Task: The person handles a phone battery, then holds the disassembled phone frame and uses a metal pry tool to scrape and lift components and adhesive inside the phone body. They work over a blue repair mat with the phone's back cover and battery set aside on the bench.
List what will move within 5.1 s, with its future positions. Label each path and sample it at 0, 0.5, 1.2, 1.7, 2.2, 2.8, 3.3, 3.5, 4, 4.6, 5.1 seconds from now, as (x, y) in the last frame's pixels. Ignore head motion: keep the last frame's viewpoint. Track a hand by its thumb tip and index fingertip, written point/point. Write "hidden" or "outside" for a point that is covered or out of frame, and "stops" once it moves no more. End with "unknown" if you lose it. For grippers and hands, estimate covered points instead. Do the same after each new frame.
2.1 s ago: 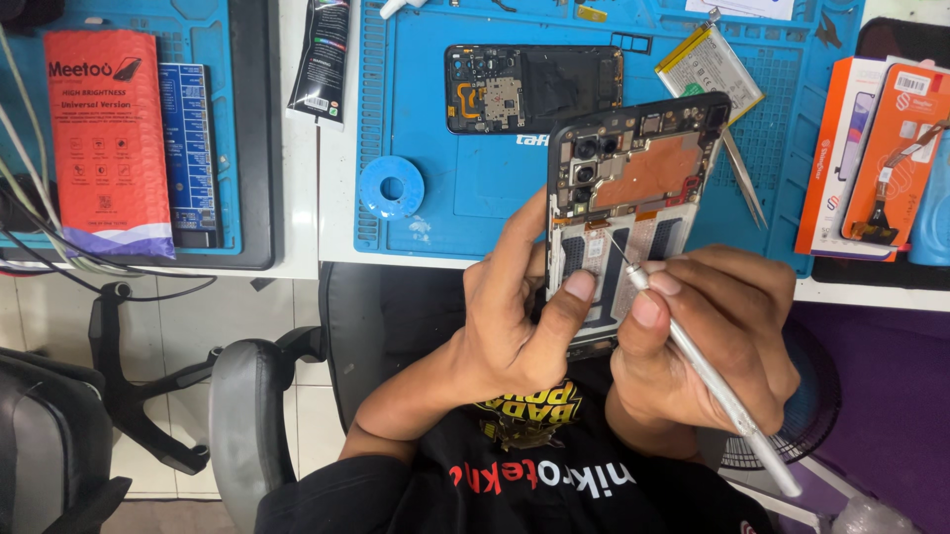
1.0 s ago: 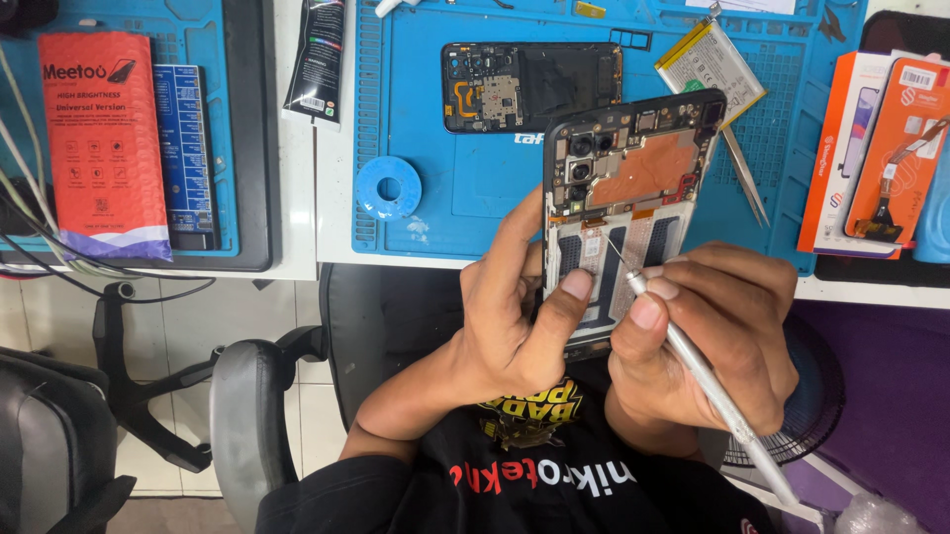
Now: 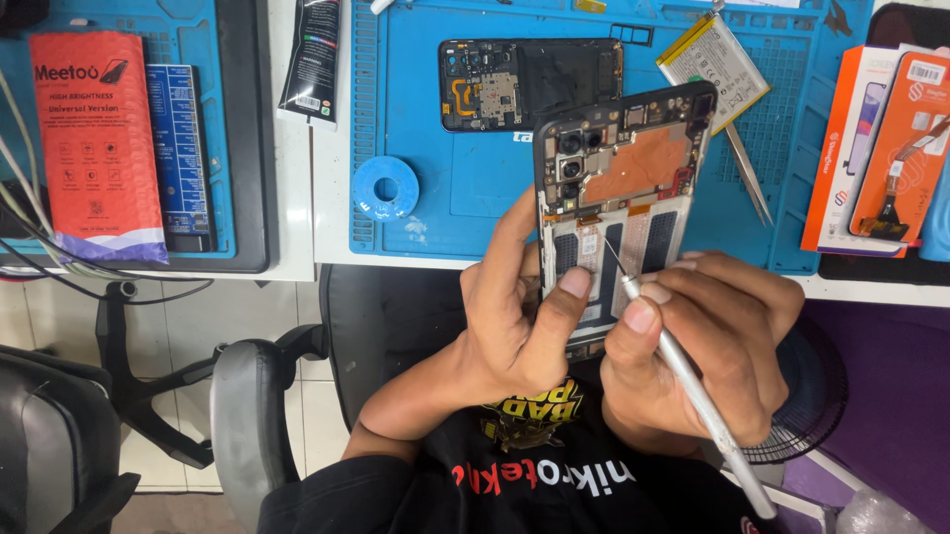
disassembled phone frame: (616, 211) (611, 210) (607, 205) (606, 202) (595, 191) (589, 190) (588, 186) (591, 185) (597, 187) (600, 186) (605, 187)
silver craft knife pry tool: (690, 383) (688, 383) (677, 381) (672, 379) (662, 366) (660, 365) (661, 365) (664, 365) (673, 368) (677, 373) (683, 375)
left hand: (569, 271)/(542, 179) (568, 272)/(536, 184) (565, 269)/(531, 178) (564, 266)/(526, 174) (570, 259)/(523, 179) (578, 264)/(523, 186) (574, 260)/(520, 183) (571, 256)/(517, 176) (572, 254)/(523, 168) (569, 252)/(522, 161) (573, 250)/(525, 159)
right hand: (639, 285)/(654, 286) (637, 287)/(651, 286) (633, 286)/(647, 287) (631, 287)/(644, 287) (630, 276)/(638, 277) (628, 278)/(635, 279) (626, 277)/(633, 277) (627, 279)/(636, 277) (628, 285)/(642, 284) (631, 289)/(646, 288) (633, 293)/(651, 291)

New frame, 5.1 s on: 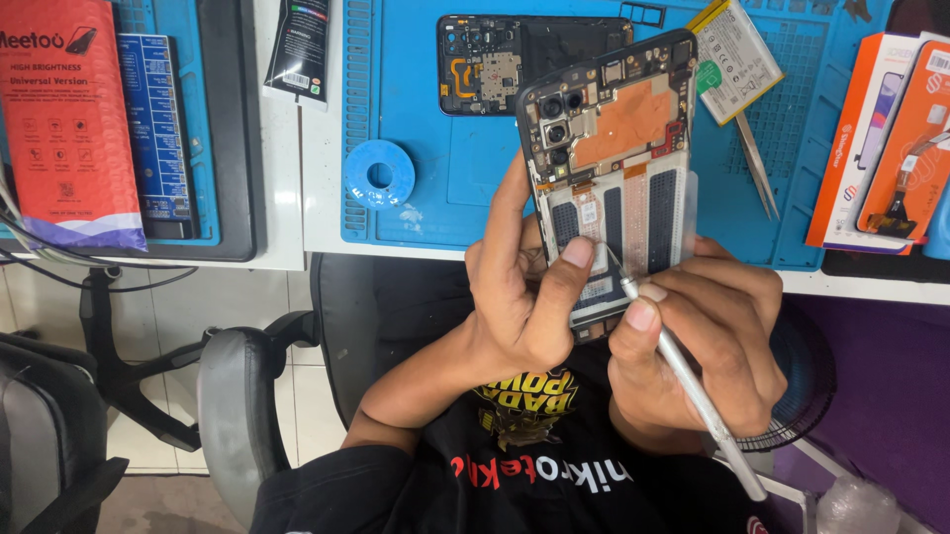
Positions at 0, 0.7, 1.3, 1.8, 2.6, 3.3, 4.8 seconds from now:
disassembled phone frame: (610, 178) (605, 179) (599, 179) (592, 175) (588, 170) stops
silver craft knife pry tool: (686, 375) (685, 379) (676, 382) (665, 383) stops
left hand: (574, 243)/(527, 146) (568, 241)/(523, 149) (564, 240)/(516, 149) (560, 239)/(509, 150) (557, 236)/(503, 149) stops
right hand: (637, 290)/(654, 287) (637, 296)/(651, 290) (629, 299)/(641, 293) (624, 298)/(638, 295) stops

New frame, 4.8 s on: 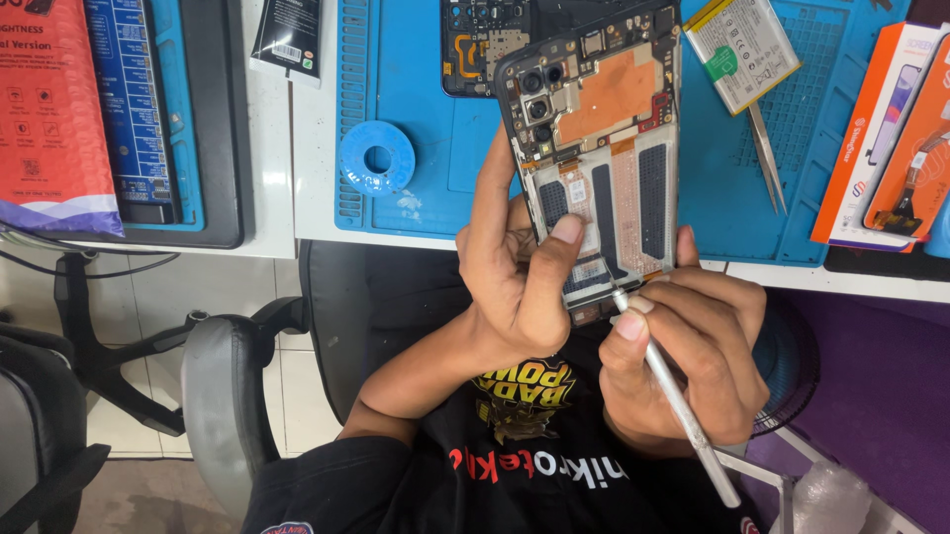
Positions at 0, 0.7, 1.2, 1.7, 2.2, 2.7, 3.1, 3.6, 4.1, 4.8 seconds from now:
disassembled phone frame: (597, 156) (596, 154) (597, 155) (600, 154) (614, 167) (629, 181) stops
silver craft knife pry tool: (668, 384) (669, 385) (670, 385) (672, 384) (705, 391) (678, 355) (672, 351) stops
left hand: (560, 220)/(510, 127) (559, 219)/(508, 124) (561, 219)/(506, 121) (561, 216)/(510, 119) (563, 230)/(523, 123) (576, 244)/(533, 136) (576, 248)/(533, 133) (572, 256)/(533, 138) (569, 259)/(531, 140) (574, 253)/(533, 139)
right hand: (629, 299)/(641, 295) (627, 300)/(639, 296) (625, 299)/(640, 296) (627, 302)/(645, 299) (672, 333)/(689, 306) (638, 274)/(652, 261) (631, 265)/(644, 255) (628, 266)/(643, 256) (626, 267)/(645, 264) (629, 268)/(648, 265)

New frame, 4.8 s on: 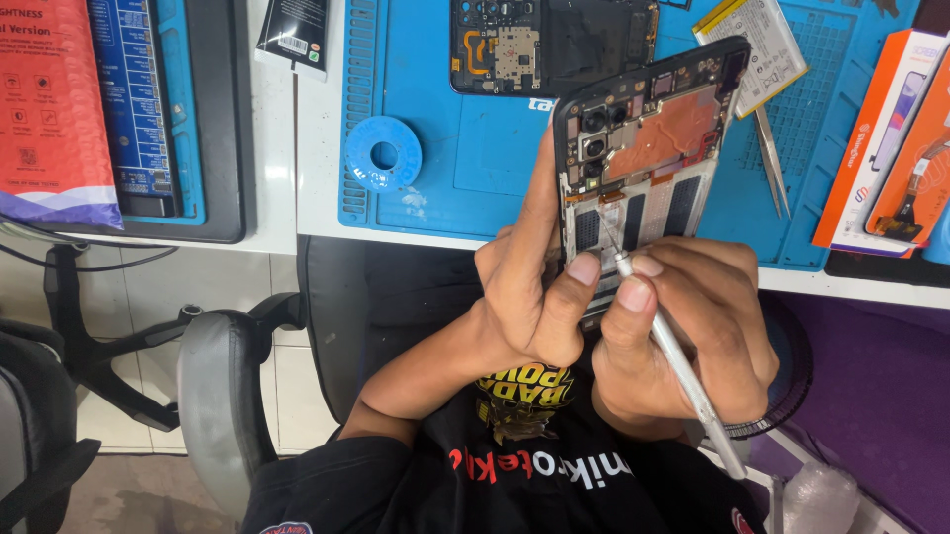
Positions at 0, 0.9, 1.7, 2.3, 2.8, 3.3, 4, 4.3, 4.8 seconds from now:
disassembled phone frame: (638, 184) (635, 179) (631, 176) (633, 177) (636, 176) (643, 166) (630, 157) stops
silver craft knife pry tool: (672, 352) (676, 347) (664, 355) (663, 360) (665, 366) (690, 393) (674, 378) stops
left hand: (580, 253)/(542, 138) (578, 248)/(543, 133) (571, 248)/(541, 129) (571, 255)/(542, 128) (571, 250)/(541, 127) (573, 243)/(543, 100) (569, 236)/(539, 101) stops
right hand: (636, 270)/(655, 267) (636, 265)/(656, 264) (634, 271)/(649, 267) (635, 276)/(650, 274) (632, 284)/(647, 280) (657, 313)/(671, 304) (637, 305)/(645, 298) (633, 300)/(641, 293) (632, 300)/(641, 291)

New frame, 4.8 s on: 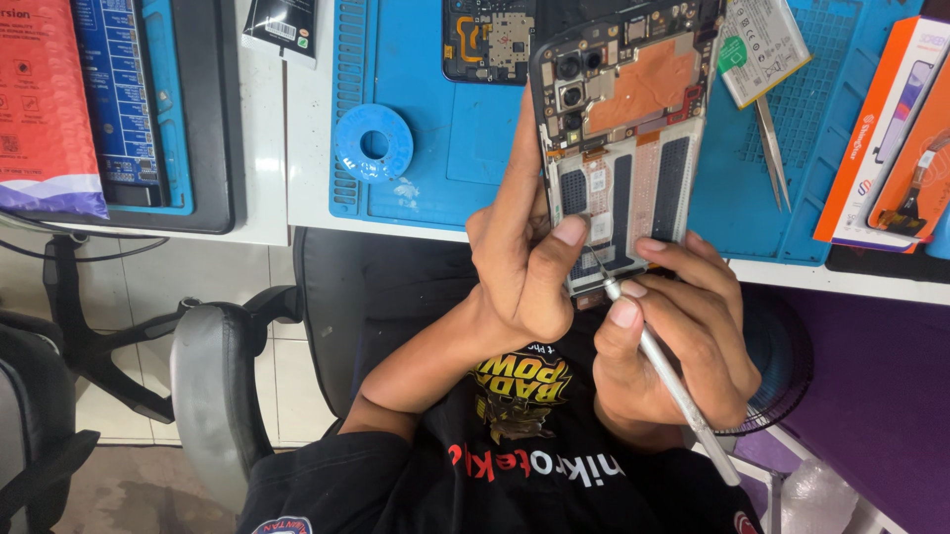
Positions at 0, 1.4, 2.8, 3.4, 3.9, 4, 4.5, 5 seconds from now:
disassembled phone frame: (620, 145) (614, 142) (604, 141) (608, 142) (612, 140) (609, 140) stops
right hand: (627, 294)/(637, 285) (620, 287)/(629, 284) stops

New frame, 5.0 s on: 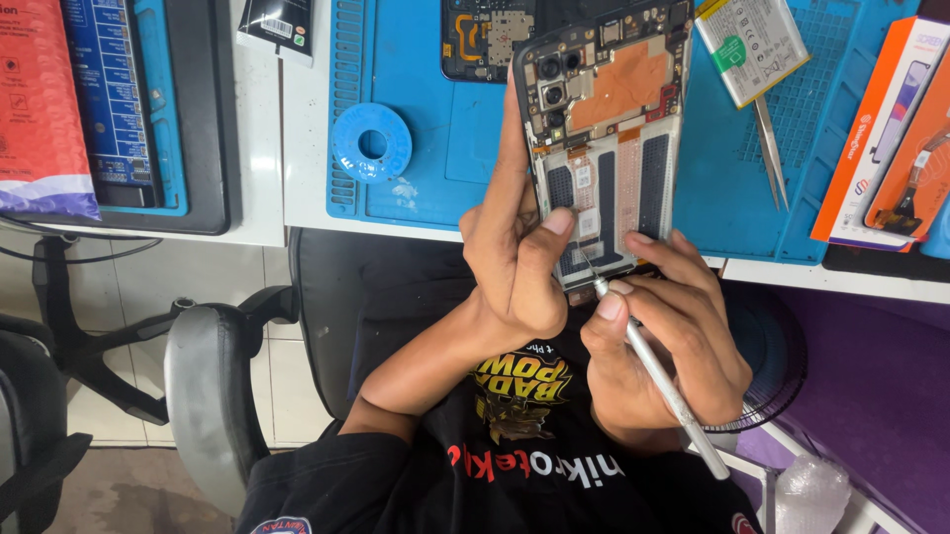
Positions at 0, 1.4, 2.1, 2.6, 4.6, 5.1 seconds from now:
disassembled phone frame: (604, 142) (669, 177) (664, 181) (661, 182) (565, 186) (525, 189)
silver craft knife pry tool: (652, 363) (739, 286) (744, 281) (729, 272) hidden (671, 319)
left hand: (551, 226)/(513, 99) (596, 247)/(579, 122) (594, 248)/(580, 124) (593, 246)/(583, 129) (535, 182)/(531, 132) (499, 206)/(516, 172)
right hand: (616, 284)/(624, 281) (610, 210)/(659, 221) (617, 215)/(647, 230) (612, 211)/(642, 224) (538, 134)/(550, 140) (582, 255)/(600, 281)

